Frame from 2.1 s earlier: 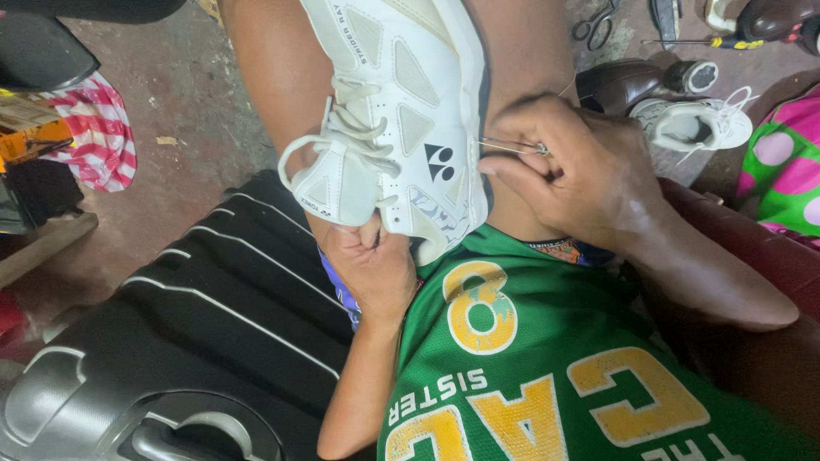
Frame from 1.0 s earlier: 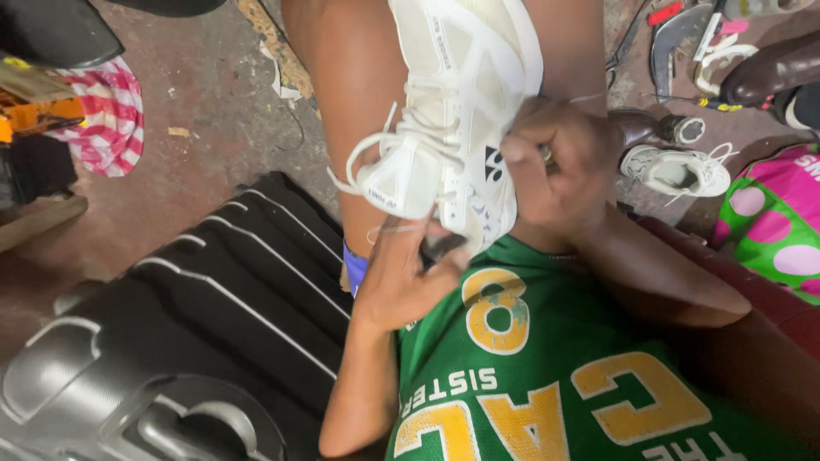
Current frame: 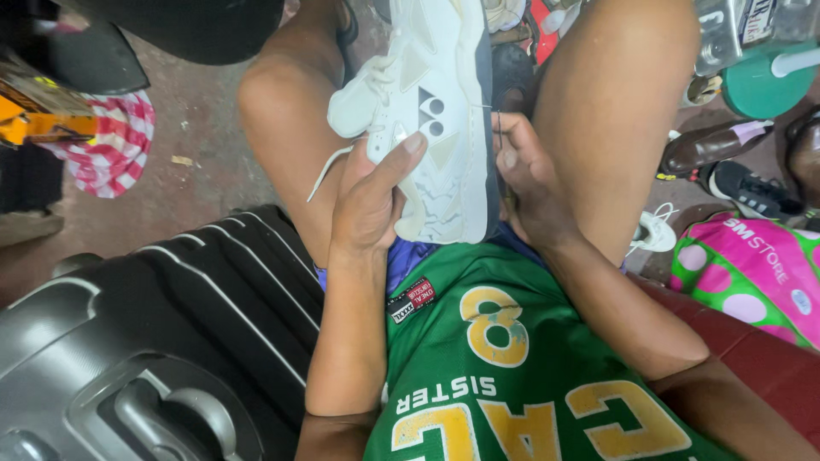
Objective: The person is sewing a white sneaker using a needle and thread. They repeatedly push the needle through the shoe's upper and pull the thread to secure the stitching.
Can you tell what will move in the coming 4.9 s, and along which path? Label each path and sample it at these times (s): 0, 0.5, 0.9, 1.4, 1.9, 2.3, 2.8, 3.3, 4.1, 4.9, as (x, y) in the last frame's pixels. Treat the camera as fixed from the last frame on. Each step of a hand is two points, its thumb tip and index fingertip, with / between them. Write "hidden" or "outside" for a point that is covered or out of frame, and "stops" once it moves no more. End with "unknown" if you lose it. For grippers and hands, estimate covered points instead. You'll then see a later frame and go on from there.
white Yonex sneaker: (429, 100) (409, 55) (445, 47) (446, 57) (417, 96) (395, 149) (422, 144) (423, 145) (414, 134) (417, 133)
brass-handled sewing awl: (500, 141) (461, 99) (491, 95) (531, 90) (548, 153) (493, 183) (528, 164) (523, 160) (516, 154) hidden
white sewing thread: (484, 108) (452, 81) (484, 65) (495, 82) (465, 122) (447, 170) (500, 183) (511, 139) (504, 84) (504, 84)
left hand: (417, 142)/(421, 98) (386, 91)/(400, 66) (432, 85)/(445, 72) (433, 99)/(443, 72) (380, 148)/(380, 70) (381, 207)/(382, 157) (419, 210)/(418, 166) (419, 190)/(417, 153) (416, 174)/(405, 143) (432, 177)/(437, 167)
right hand: (507, 149)/(478, 123) (446, 130)/(459, 94) (471, 108)/(475, 83) (516, 110)/(509, 97) (504, 142)/(504, 108) (464, 173)/(467, 165) (539, 188)/(528, 197) (651, 153)/(644, 148) (493, 150)/(475, 132) (503, 151)/(478, 125)

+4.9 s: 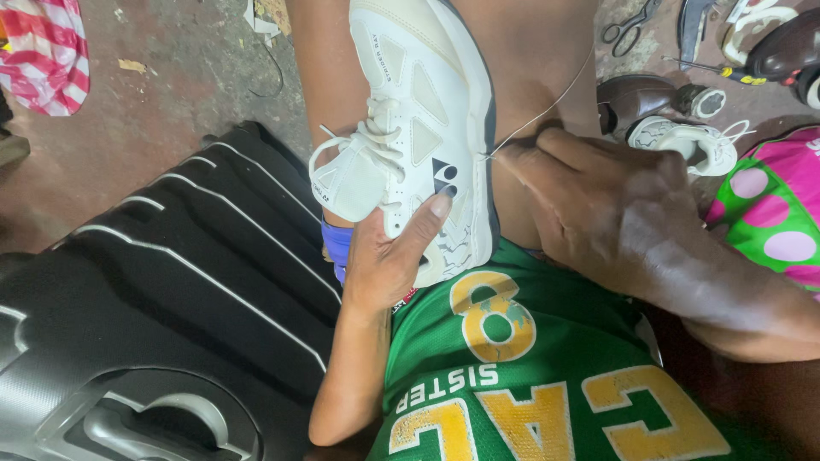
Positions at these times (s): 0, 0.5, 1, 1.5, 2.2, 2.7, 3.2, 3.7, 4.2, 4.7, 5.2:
white Yonex sneaker: (420, 138) (420, 134) (462, 148) (462, 154) (434, 162) (418, 163) (400, 171) (415, 154) stops
brass-handled sewing awl: hidden hidden (545, 172) (557, 177) (533, 161) (533, 151) (533, 151) (533, 151) (533, 151) (510, 162) hidden
white sewing thread: (545, 111) (545, 111) (365, 262) (606, 131) (512, 107) (512, 107) (512, 107) (512, 107) (542, 82) (525, 92) (558, 37)
left hand: (441, 205)/(447, 182) (456, 204)/(451, 191) (356, 274)/(378, 274) (419, 224)/(394, 222) (393, 237)/(373, 249) (384, 243)/(377, 254) (336, 187)/(327, 191) (344, 121)/(324, 126) (408, 224)/(400, 211) (379, 234)/(396, 229) (407, 187)/(415, 180)
right hand: (539, 186)/(507, 149) (498, 172)/(507, 162) (535, 161)/(533, 152) (537, 172)/(547, 162) (512, 164)/(526, 152) (442, 241)/(448, 206) (452, 246)/(461, 214) (445, 235)/(462, 212) (434, 240)/(462, 186) (503, 172)/(509, 146) (513, 149)/(495, 146)

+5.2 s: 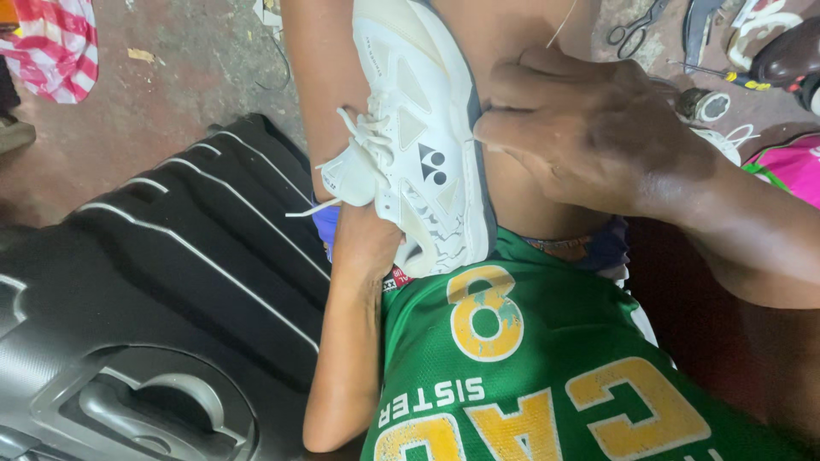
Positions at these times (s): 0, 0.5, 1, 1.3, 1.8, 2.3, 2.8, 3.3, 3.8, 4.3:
white Yonex sneaker: (416, 138) (420, 136) (426, 138) (419, 139) (415, 134) (434, 93) (424, 103) (403, 109) (398, 118) (423, 132)
brass-handled sewing awl: hidden hidden hidden (534, 125) (603, 150) (543, 142) (554, 145) (566, 148) (555, 152) (543, 157)
white sewing thread: (561, 26) (565, 36) (550, 58) (522, 83) (513, 97) (529, 86) (518, 93) (491, 173) (487, 173) (507, 149)
left hand: (408, 177)/(415, 170) (421, 173)/(415, 136) (416, 181)/(412, 152) (413, 177)/(406, 142) (396, 204)/(366, 181) (492, 152)/(485, 132) (453, 147)/(450, 138) (496, 187)/(463, 64) (516, 202)/(433, 59) (390, 217)/(375, 190)
right hand: (514, 136)/(497, 131) (529, 127)/(505, 133) (509, 153)/(510, 140) (513, 154)/(597, 129) (547, 149)/(625, 147) (520, 167)/(566, 144) (479, 188)/(502, 125) (508, 181)/(517, 156) (585, 140)/(589, 104) (543, 155)/(522, 108)

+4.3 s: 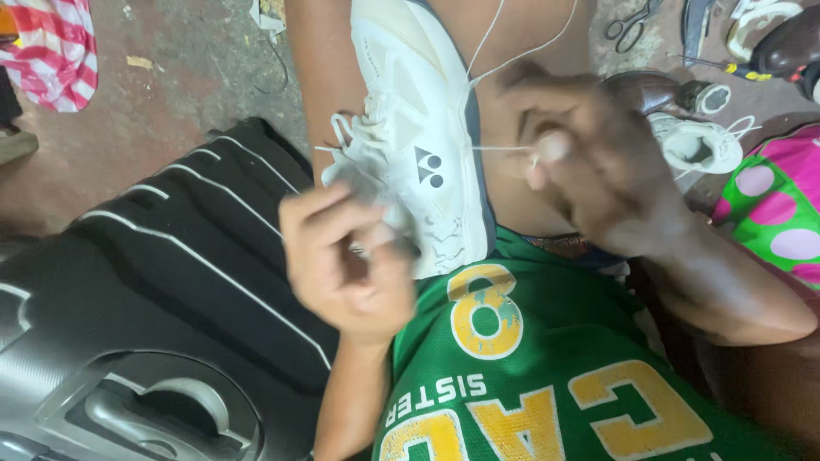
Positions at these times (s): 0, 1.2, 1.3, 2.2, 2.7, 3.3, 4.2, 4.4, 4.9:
white Yonex sneaker: (416, 134) (414, 143) (404, 146) (411, 142) (410, 139) (419, 141) (413, 135) (417, 156) (432, 183)
brass-handled sewing awl: (538, 156) (500, 146) (488, 151) (510, 136) (522, 127) (588, 91) (484, 72) (564, 134) hidden
white sewing thread: (502, 149) (365, 224) (362, 233) (478, 148) (496, 135) (500, 144) (425, 69) (495, 66) (538, 121)
left hand: (386, 220)/(369, 194) (336, 244)/(334, 284) (336, 248)/(337, 282) (403, 193)/(414, 196) (399, 195)/(395, 196) (412, 193)/(418, 168) (411, 195)/(390, 142) (403, 252)/(400, 169) (445, 242)/(416, 164)
right hand: (538, 154)/(516, 107) (439, 187)/(453, 96) (435, 190)/(448, 99) (493, 153)/(495, 92) (475, 171)/(495, 97) (537, 127)/(542, 147) (449, 97)/(467, 120) (572, 79)/(557, 108) (807, 72)/(766, 71)

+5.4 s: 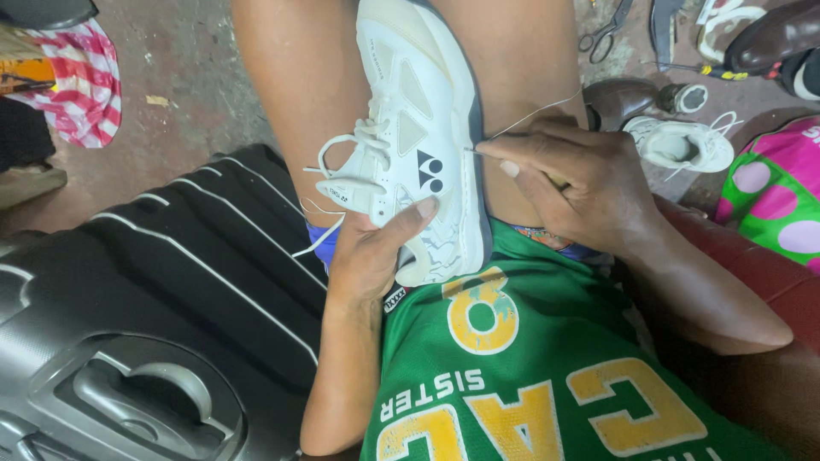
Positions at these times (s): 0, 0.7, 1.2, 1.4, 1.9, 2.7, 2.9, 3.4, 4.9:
white Yonex sneaker: (415, 141) (418, 135) (410, 140) (426, 141) (435, 150) (417, 144) (420, 145) (423, 140) (422, 111)
white sewing thread: (532, 115) (532, 115) (532, 115) (347, 243) (303, 238) (481, 151) (482, 158) (489, 151) (513, 133)
left hand: (429, 210)/(422, 161) (447, 202)/(441, 173) (433, 225)/(423, 187) (340, 262)/(350, 260) (407, 237)/(394, 217) (405, 221)/(420, 223) (412, 223)/(420, 207) (425, 222)/(426, 201) (465, 164)/(460, 163)
right hand: (506, 165)/(483, 140) (524, 146)/(492, 128) (470, 147)/(489, 143) (495, 143)/(501, 138) (500, 153)/(511, 141) (494, 160)/(503, 143) (505, 163)/(505, 144) (507, 144)/(510, 129) (503, 198)/(515, 161)

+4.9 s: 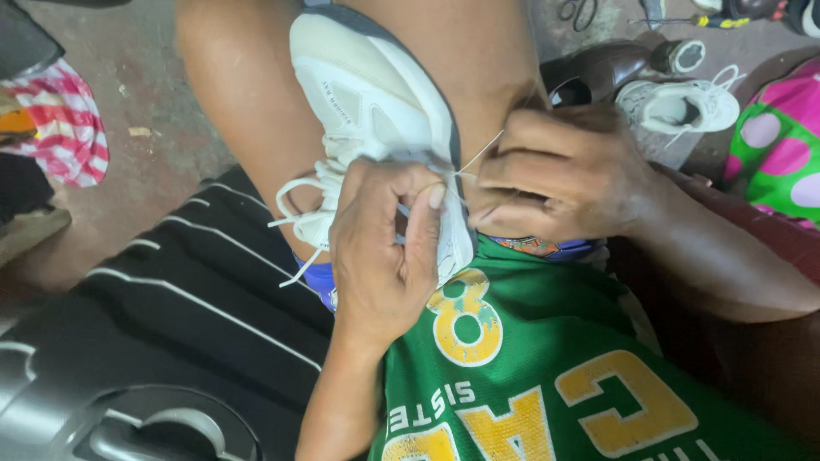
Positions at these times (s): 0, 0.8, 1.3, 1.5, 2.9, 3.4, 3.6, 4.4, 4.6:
white Yonex sneaker: (382, 141) (394, 127) (377, 127) (380, 120) (382, 161) (385, 161) (394, 154) stops
brass-handled sewing awl: hidden (501, 166) (550, 182) hidden (483, 160) (478, 164) (551, 171) (481, 163) (441, 175)
white sewing thread: (477, 156) (476, 161) (467, 198) (488, 196) (361, 262) (519, 91) (480, 147) (484, 55) (476, 58)
left hand: (433, 189)/(428, 189) (423, 169)/(421, 159) (478, 208)/(450, 113) (502, 211)/(432, 90) (344, 265)/(346, 300) (369, 264)/(363, 249) (394, 227)/(397, 220) (403, 235)/(408, 215) (414, 234)/(414, 217)
right hand: (481, 212)/(489, 174) (493, 160)/(496, 150) (503, 211)/(506, 189) (481, 158)/(490, 141) (424, 207)/(438, 118) (442, 214)/(451, 95) (504, 215)/(497, 96) (438, 170)/(449, 173) (389, 166)/(414, 165)

